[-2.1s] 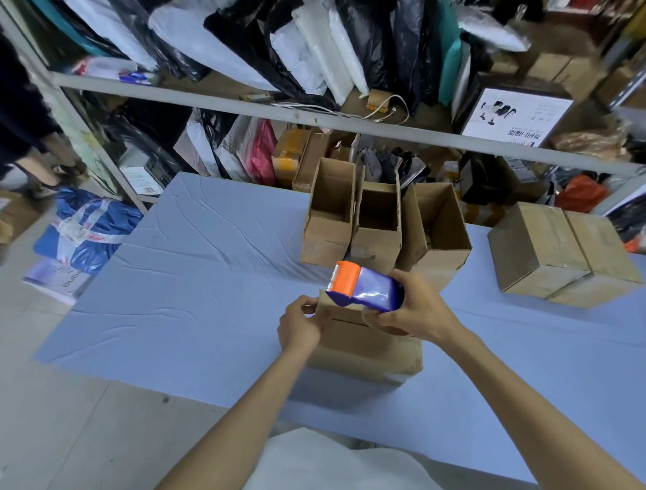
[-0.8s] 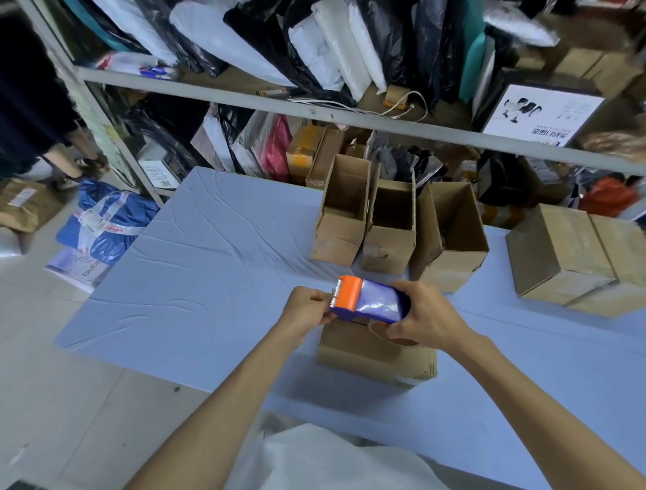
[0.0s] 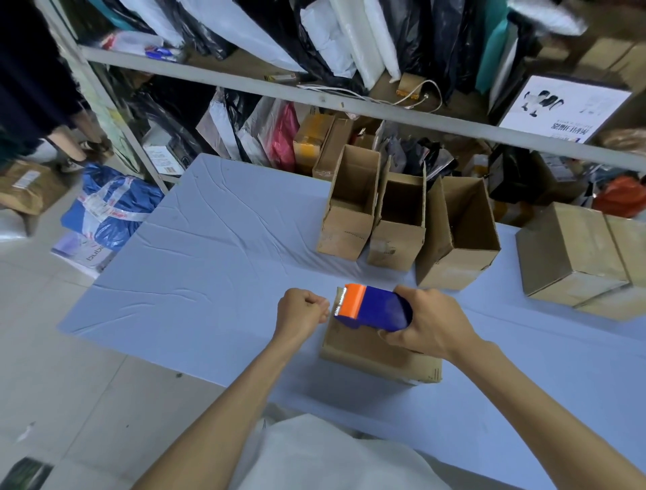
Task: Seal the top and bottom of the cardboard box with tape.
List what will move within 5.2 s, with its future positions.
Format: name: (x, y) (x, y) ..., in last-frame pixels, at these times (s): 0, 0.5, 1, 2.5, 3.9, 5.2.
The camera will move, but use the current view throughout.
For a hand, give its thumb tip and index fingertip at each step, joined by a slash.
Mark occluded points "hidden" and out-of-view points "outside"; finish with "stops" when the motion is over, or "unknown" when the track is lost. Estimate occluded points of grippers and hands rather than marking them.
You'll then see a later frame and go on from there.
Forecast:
small closed cardboard box: (380, 352) (380, 352) (380, 352) (384, 352) (399, 360) (354, 333)
orange and blue tape dispenser: (373, 308) (371, 306) (367, 307) (368, 303) (388, 317) (381, 319)
left hand: (320, 301)/(326, 308) (329, 302)/(328, 307) (327, 310)/(326, 314) (354, 328)/(341, 305) (345, 310)/(354, 318) (313, 297)/(304, 305)
right hand: (371, 334)/(384, 291) (366, 328)/(384, 292) (363, 331)/(379, 299) (360, 328)/(373, 287) (386, 333)/(395, 306) (376, 334)/(378, 300)

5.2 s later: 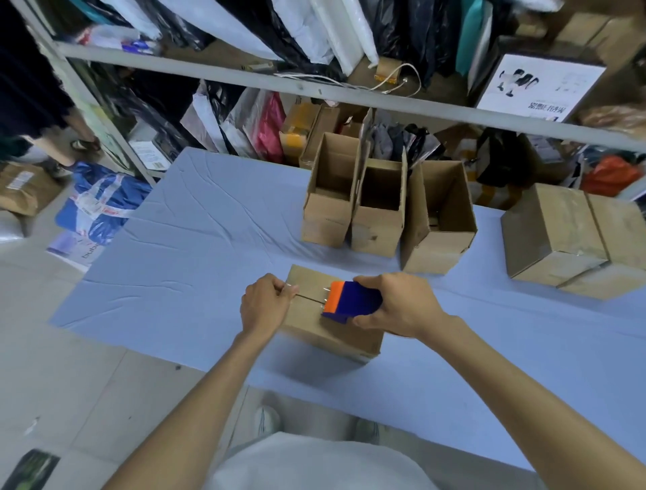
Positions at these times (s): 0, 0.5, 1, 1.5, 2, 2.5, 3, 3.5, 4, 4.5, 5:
small closed cardboard box: (331, 316) (317, 308) (322, 306) (323, 308) (326, 307) (321, 307) (323, 308) (322, 307) (319, 305) (321, 305) (319, 313)
orange and blue tape dispenser: (356, 302) (360, 302) (418, 314) (428, 318) (422, 323) (435, 323) (418, 326) (386, 338) (416, 332) (423, 316) (419, 315)
left hand: (293, 284)/(285, 292) (290, 282)/(272, 289) (290, 279)/(274, 286) (292, 285)/(275, 289) (352, 295)/(350, 272) (375, 327)/(378, 280) (369, 307)/(379, 279) (368, 306)/(377, 278) (373, 310)/(367, 285) (363, 291)/(361, 279) (367, 311)/(357, 283)
right hand: (351, 316)/(354, 284) (362, 320)/(357, 285) (419, 339)/(415, 288) (430, 346)/(424, 293) (422, 342)/(416, 295) (438, 346)/(428, 297) (424, 345)/(414, 311) (392, 347)/(396, 330) (422, 366)/(423, 320) (417, 349)/(430, 304) (417, 332)/(427, 294)

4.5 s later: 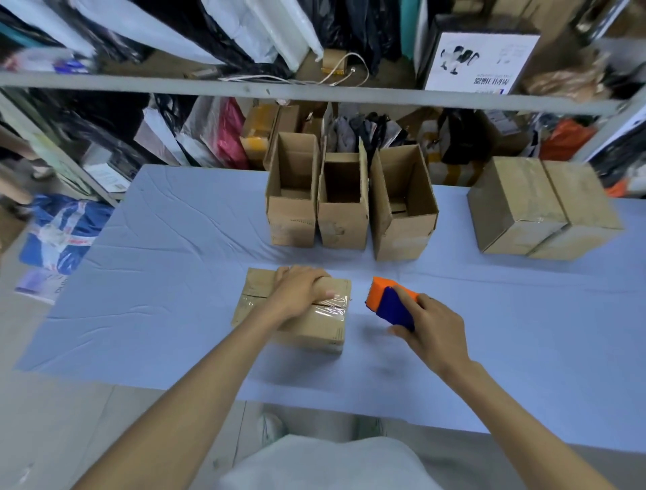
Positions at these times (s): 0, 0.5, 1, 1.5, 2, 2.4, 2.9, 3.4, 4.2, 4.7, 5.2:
small closed cardboard box: (293, 308) (291, 316) (285, 328) (281, 342) (294, 352) (309, 338) (318, 342) (284, 329) (277, 323) stops
orange and blue tape dispenser: (394, 304) (390, 304) (388, 300) (402, 304) (406, 313) (406, 313) (406, 313) (398, 309) (364, 290) (362, 291) (346, 283)
left hand: (333, 288)/(330, 276) (338, 307)/(326, 281) (332, 317)/(318, 267) (332, 306)/(295, 281) (321, 302)/(301, 293) (323, 281)/(316, 273) (357, 305)/(326, 278) (331, 325)/(327, 287) (330, 275)/(335, 275) (331, 273)/(335, 280) (321, 270)/(321, 278)
right hand: (393, 337)/(400, 291) (391, 321)/(397, 281) (391, 320)/(397, 279) (401, 328)/(403, 286) (331, 309)/(342, 280) (339, 299)/(343, 282) (355, 308)/(352, 287) (383, 327)/(402, 310) (385, 313)/(377, 287) (363, 310)/(370, 278) (337, 299)/(357, 277)

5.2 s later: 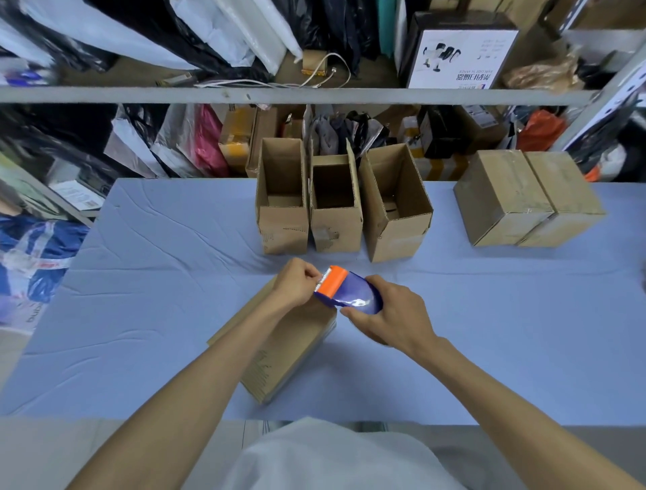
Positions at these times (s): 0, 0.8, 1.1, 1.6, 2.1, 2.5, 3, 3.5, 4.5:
orange and blue tape dispenser: (349, 291) (407, 322) (402, 324) (401, 327) (400, 332) (398, 332) (397, 335) (392, 334) (352, 298)
left hand: (320, 279)/(322, 287) (317, 275)/(316, 279) (322, 283)/(317, 282) (323, 290)/(316, 285) (327, 292)/(318, 285) (324, 289)/(317, 281) (325, 293)/(305, 267) (337, 328)/(295, 269) (329, 336)/(313, 280)
right hand: (342, 309)/(359, 284) (401, 343)/(416, 322) (397, 346)/(413, 326) (395, 349)/(412, 330) (393, 353)/(410, 334) (393, 354)/(411, 334) (391, 355)/(410, 335) (387, 352)/(406, 333) (341, 311)/(360, 283)

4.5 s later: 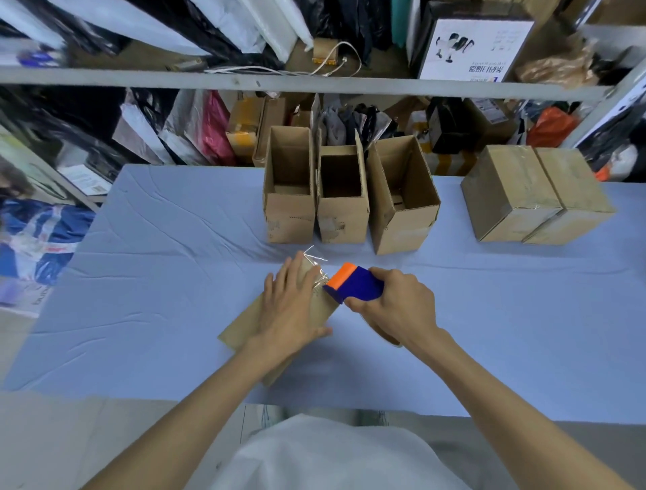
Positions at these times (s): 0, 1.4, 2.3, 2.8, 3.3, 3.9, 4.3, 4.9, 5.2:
small closed cardboard box: (282, 316) (272, 308) (275, 311) (297, 297) (320, 290) (325, 283) (330, 281) (324, 289) (323, 289)
orange and blue tape dispenser: (357, 285) (345, 284) (396, 298) (382, 308) stops
left hand: (332, 323)/(318, 268) (317, 303)/(302, 252) (319, 298)/(288, 248) (338, 283)/(286, 233) (292, 247)/(282, 241) (301, 269)/(294, 258) (308, 276)/(306, 275) (300, 277)/(298, 278) (299, 278)/(296, 279)
right hand: (346, 298)/(366, 272) (341, 300)/(357, 284) (398, 317)/(400, 275) (352, 278)/(364, 267) (344, 248)/(354, 243) (352, 277)/(356, 259) (362, 280)/(360, 259) (348, 279)/(352, 285) (353, 271)/(355, 287)

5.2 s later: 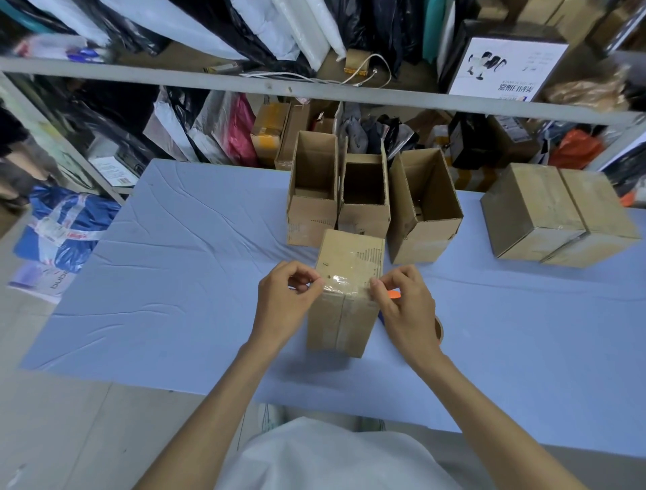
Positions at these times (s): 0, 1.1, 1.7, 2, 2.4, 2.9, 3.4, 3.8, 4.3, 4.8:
small closed cardboard box: (345, 293) (351, 285) (345, 277) (349, 274) (347, 288) (321, 290) (322, 289) (326, 285) (325, 287) (318, 284)
orange and blue tape dispenser: (402, 316) (402, 316) (402, 316) (402, 316) (402, 316) (402, 316) (402, 316) (402, 316) (405, 309) (406, 291)
left hand: (322, 280)/(319, 281) (336, 259)/(324, 249) (313, 229)/(318, 230) (311, 223)/(321, 225) (314, 253)/(312, 249) (306, 277)/(292, 257) (313, 298)/(287, 272) (318, 307)/(295, 272) (316, 309)/(290, 276) (302, 303)/(279, 270)
right hand: (375, 277)/(376, 293) (371, 260)/(377, 246) (380, 254)/(370, 237) (357, 273)/(375, 233) (372, 270)/(379, 250) (364, 275)/(362, 281) (344, 312)/(354, 283) (343, 314)/(359, 281) (397, 338)/(409, 328) (407, 318)/(409, 309)

